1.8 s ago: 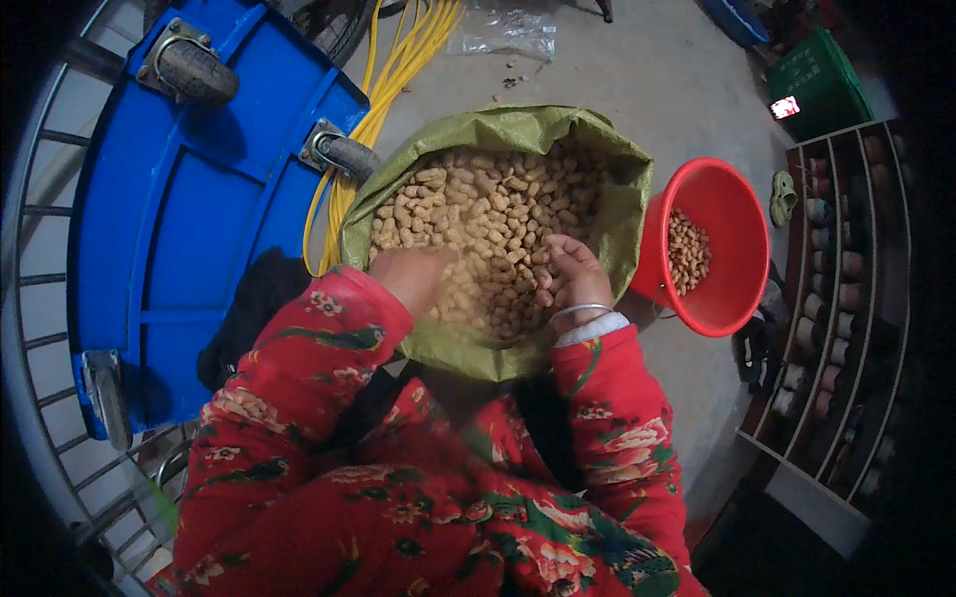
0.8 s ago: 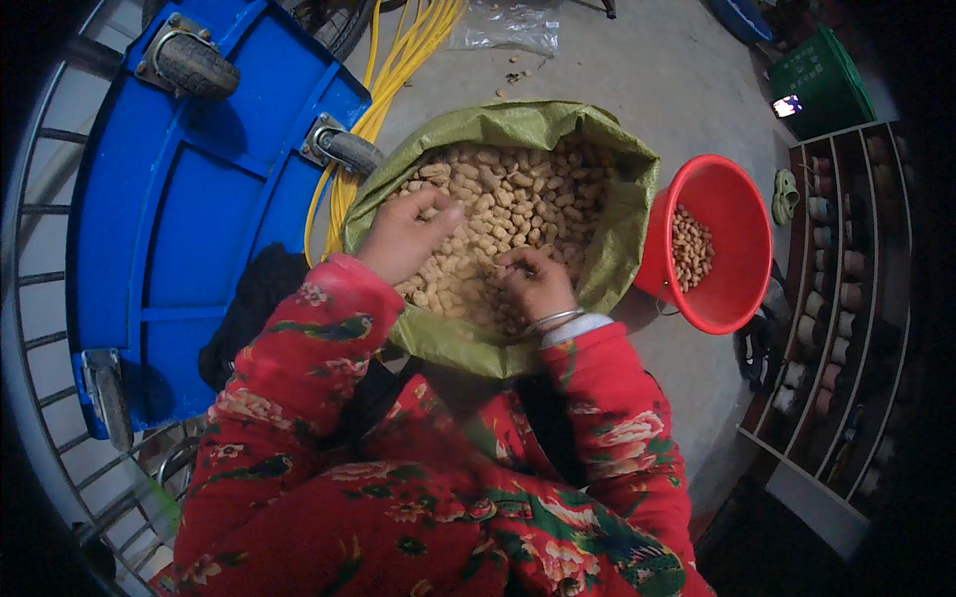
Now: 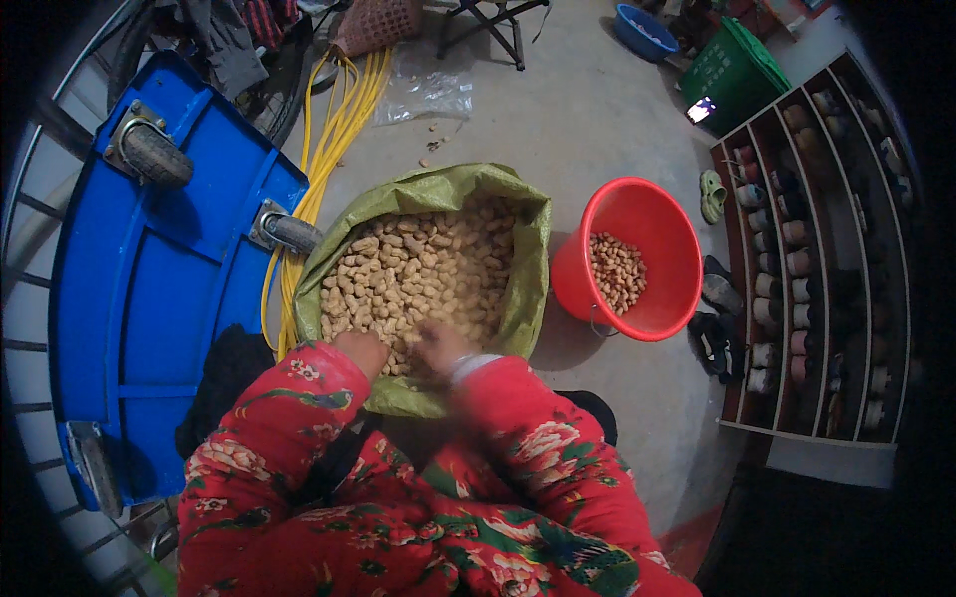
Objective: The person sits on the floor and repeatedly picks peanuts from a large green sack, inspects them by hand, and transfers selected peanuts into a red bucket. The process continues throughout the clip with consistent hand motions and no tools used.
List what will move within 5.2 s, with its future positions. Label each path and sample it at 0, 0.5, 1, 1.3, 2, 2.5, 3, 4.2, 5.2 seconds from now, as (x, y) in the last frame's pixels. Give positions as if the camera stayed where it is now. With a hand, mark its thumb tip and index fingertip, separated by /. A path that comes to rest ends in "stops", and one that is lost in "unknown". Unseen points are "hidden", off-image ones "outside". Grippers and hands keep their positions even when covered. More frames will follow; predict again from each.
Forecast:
handful of peanuts: (452, 339) (452, 339) (458, 334) (465, 336) (454, 341) (663, 279) hidden hidden hidden
left hand: (370, 360)/(372, 354) (394, 328)/(387, 328) (394, 280)/(395, 280) (375, 278)/(384, 261) (461, 332)/(462, 308) (333, 308)/(336, 286) (386, 319)/(402, 281) (404, 284)/(408, 280) (434, 316)/(436, 300)
right hand: (413, 345)/(412, 331) (451, 299)/(440, 294) (459, 283)/(460, 301) (464, 292)/(463, 300) (473, 291)/(445, 292) (698, 274)/(669, 260) (444, 327)/(445, 291) (434, 333)/(431, 331) (456, 302)/(448, 296)

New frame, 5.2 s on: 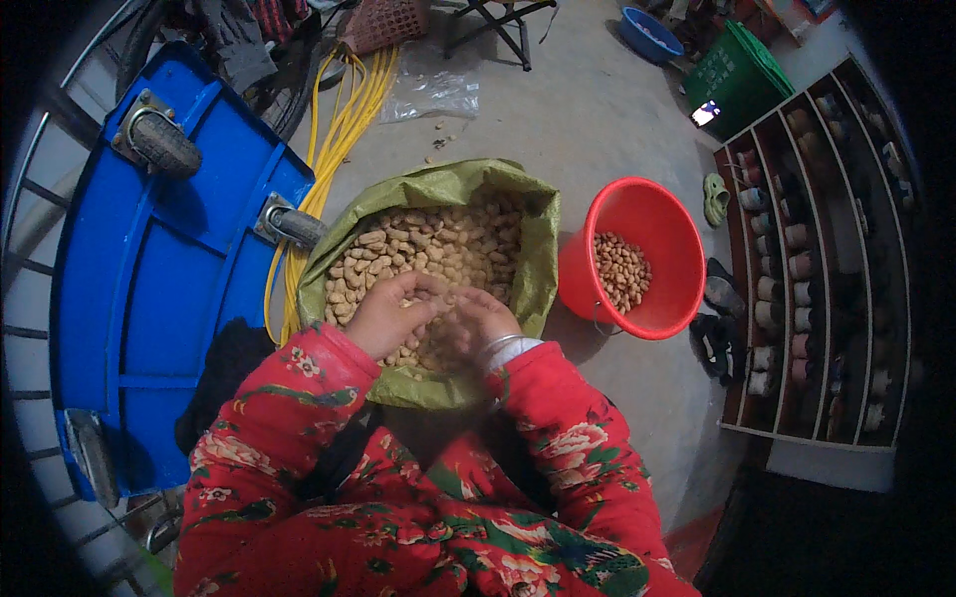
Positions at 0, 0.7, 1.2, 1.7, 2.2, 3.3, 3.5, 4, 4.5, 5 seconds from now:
handful of peanuts: (460, 328) hidden hidden (476, 330) (479, 326) (474, 322) (477, 322) (482, 322) (480, 328) (468, 329)
left hand: (439, 309)/(441, 293) (454, 316)/(456, 302) (455, 312)/(465, 286) (392, 309)/(390, 290) (386, 330)/(397, 318) (381, 276)/(385, 264) (402, 296)/(411, 286) (409, 317)/(420, 302) (404, 318)/(409, 310) (406, 290)/(416, 276)
right hand: (461, 297)/(452, 291) (455, 297)/(439, 307) (460, 290)/(442, 304) (478, 290)/(469, 300) (481, 286)/(476, 298) (479, 280)/(471, 294) (478, 281)/(473, 295) (482, 287)/(474, 292) (478, 291)/(475, 293) (470, 291)/(466, 290)

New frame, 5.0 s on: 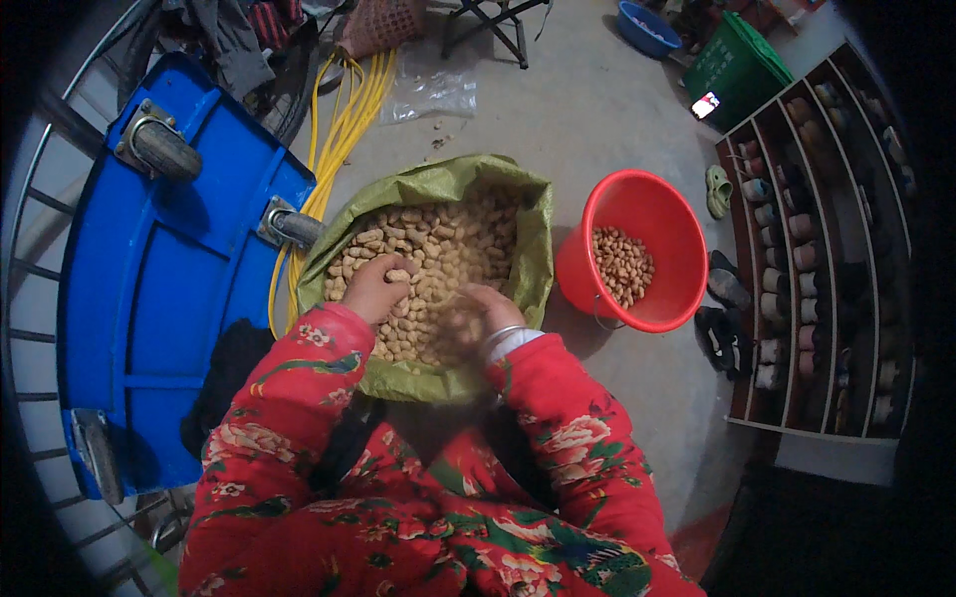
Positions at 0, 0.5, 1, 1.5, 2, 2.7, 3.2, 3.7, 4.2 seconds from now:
handful of peanuts: (466, 324) (456, 326) (440, 332) (446, 338) (447, 345) (458, 332) (643, 252) hidden hidden
left hand: (403, 287)/(413, 273) (359, 269)/(359, 259) (422, 296)/(426, 289) (441, 319)/(443, 302) (443, 314)/(449, 295) (441, 306)/(456, 283) (412, 280)/(414, 259) (409, 309)/(413, 274) (413, 349)/(421, 322)
right hand: (467, 286)/(463, 286) (460, 285)/(453, 291) (452, 283)/(425, 300) (451, 280)/(424, 302) (440, 298)/(421, 312) (464, 279)/(432, 290) (666, 237)/(641, 218) (427, 314)/(432, 277) (440, 342)/(440, 314)

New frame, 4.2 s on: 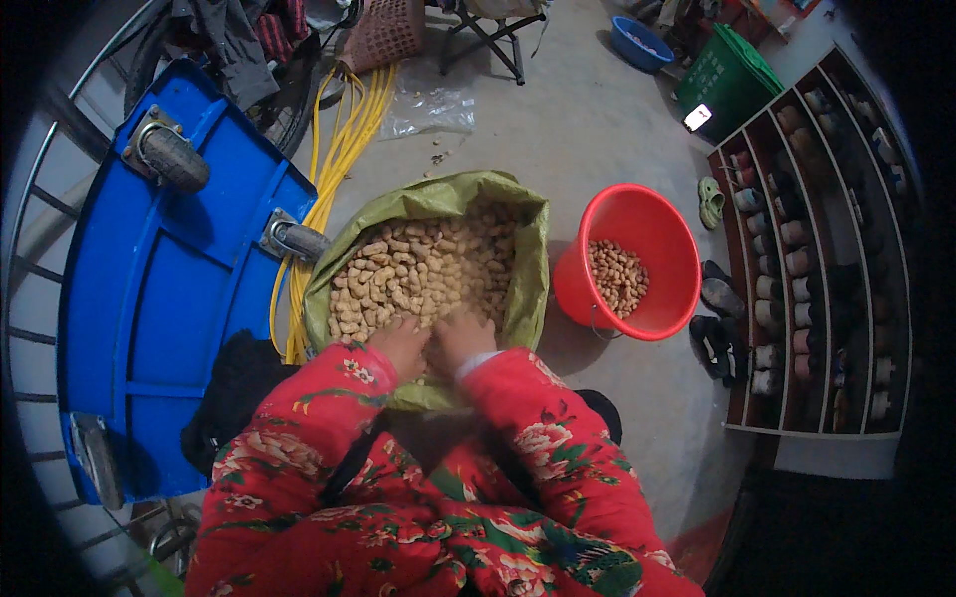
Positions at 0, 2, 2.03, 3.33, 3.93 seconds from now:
handful of peanuts: hidden (448, 338) (449, 338) (470, 317) (458, 336)
left hand: (416, 360)/(424, 334) (436, 324)/(433, 308) (435, 322)/(433, 306) (419, 286)/(424, 279) (429, 293)/(437, 285)
right hand: (441, 353)/(442, 326) (452, 309)/(448, 308) (452, 309)/(448, 308) (479, 302)/(463, 277) (465, 289)/(448, 317)

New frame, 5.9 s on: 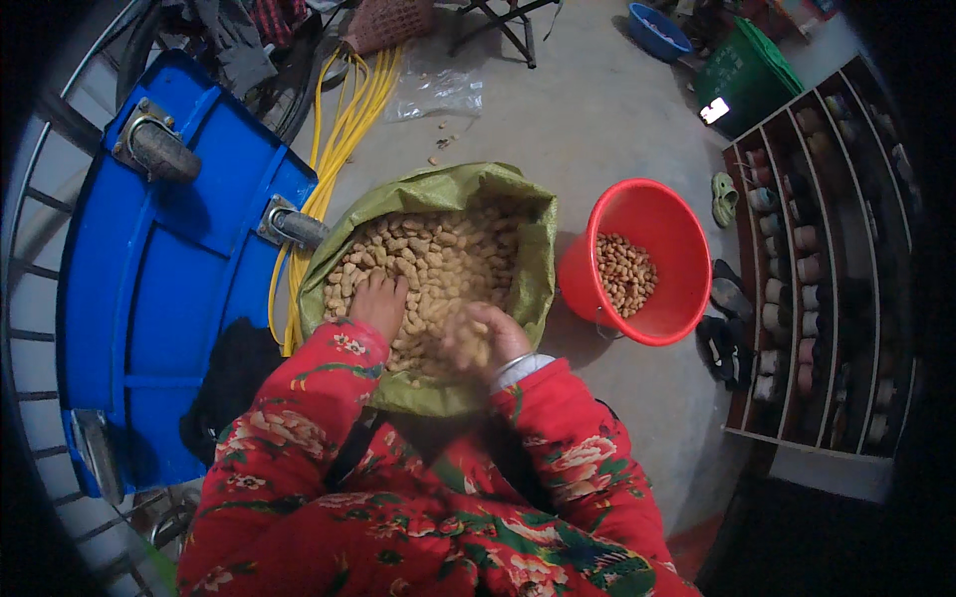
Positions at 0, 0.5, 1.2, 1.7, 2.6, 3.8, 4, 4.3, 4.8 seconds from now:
handful of peanuts: (471, 345) (467, 340) (444, 356) (457, 343) hidden hidden hidden hidden hidden
handful of peanuts: hidden hidden hidden hidden hidden (479, 318) (492, 327) (465, 336) (438, 337)
scoop of peanuts: hidden hidden hidden hidden hidden (381, 294) (371, 319) (389, 313) (400, 331)
left hand: (391, 302)/(398, 281) (419, 302)/(406, 288) (421, 307)/(425, 283) (448, 318)/(452, 288) (426, 283)/(416, 241) (388, 271)/(392, 262) (360, 266)/(384, 266) (378, 270)/(399, 266) (413, 309)/(431, 289)
right hand: (472, 308)/(453, 311) (470, 298)/(458, 307) (441, 309)/(421, 318) (471, 295)/(450, 301) (455, 311)/(472, 258) (482, 285)/(470, 287) (501, 277)/(482, 295) (473, 302)/(455, 319) (452, 293)/(427, 302)

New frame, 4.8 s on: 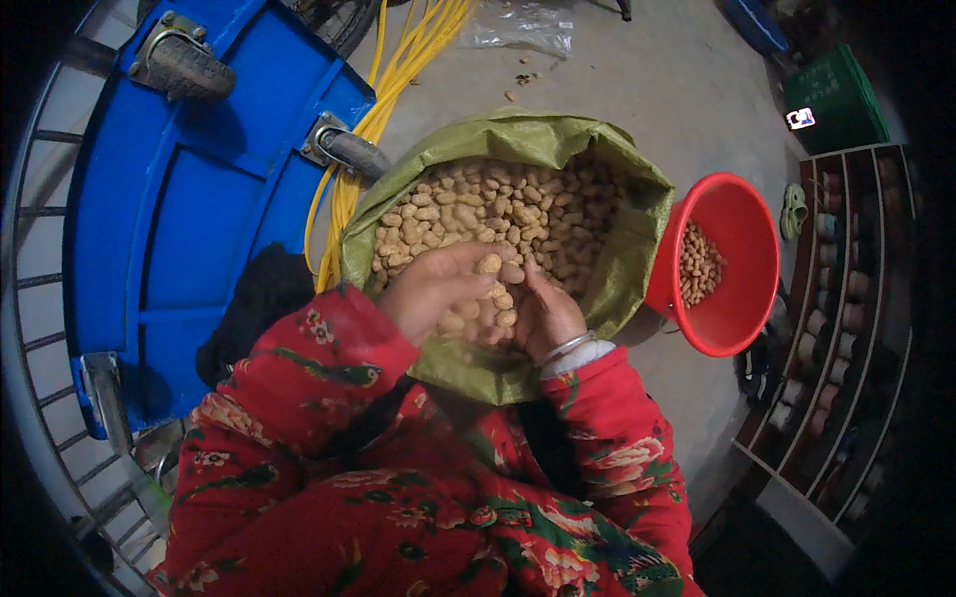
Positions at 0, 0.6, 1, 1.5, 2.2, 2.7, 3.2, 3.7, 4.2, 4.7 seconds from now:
handful of peanuts: (503, 310) (525, 306) (522, 312) (533, 305) (499, 336) (529, 311) (535, 308) (548, 308) (537, 313) (529, 315)
scoop of peanuts: (466, 303) (480, 277) (492, 280) (458, 276) (467, 251) hidden hidden hidden hidden hidden
left hand: (488, 283)/(509, 258) (488, 267)/(502, 248) (496, 295)/(508, 254) (458, 224)/(475, 218) (474, 248)/(489, 219) (500, 310)/(485, 304) (437, 258)/(455, 242) (433, 281)/(446, 265) (469, 244)/(466, 224) (458, 244)/(455, 237)
right hand: (530, 264)/(496, 265) (531, 265)/(519, 276) (522, 267)/(503, 278) (547, 266)/(530, 269) (498, 285)/(480, 294) (540, 267)/(532, 273) (544, 265)/(538, 267) (559, 269)/(553, 270) (539, 278)/(539, 274) (526, 276)/(522, 278)

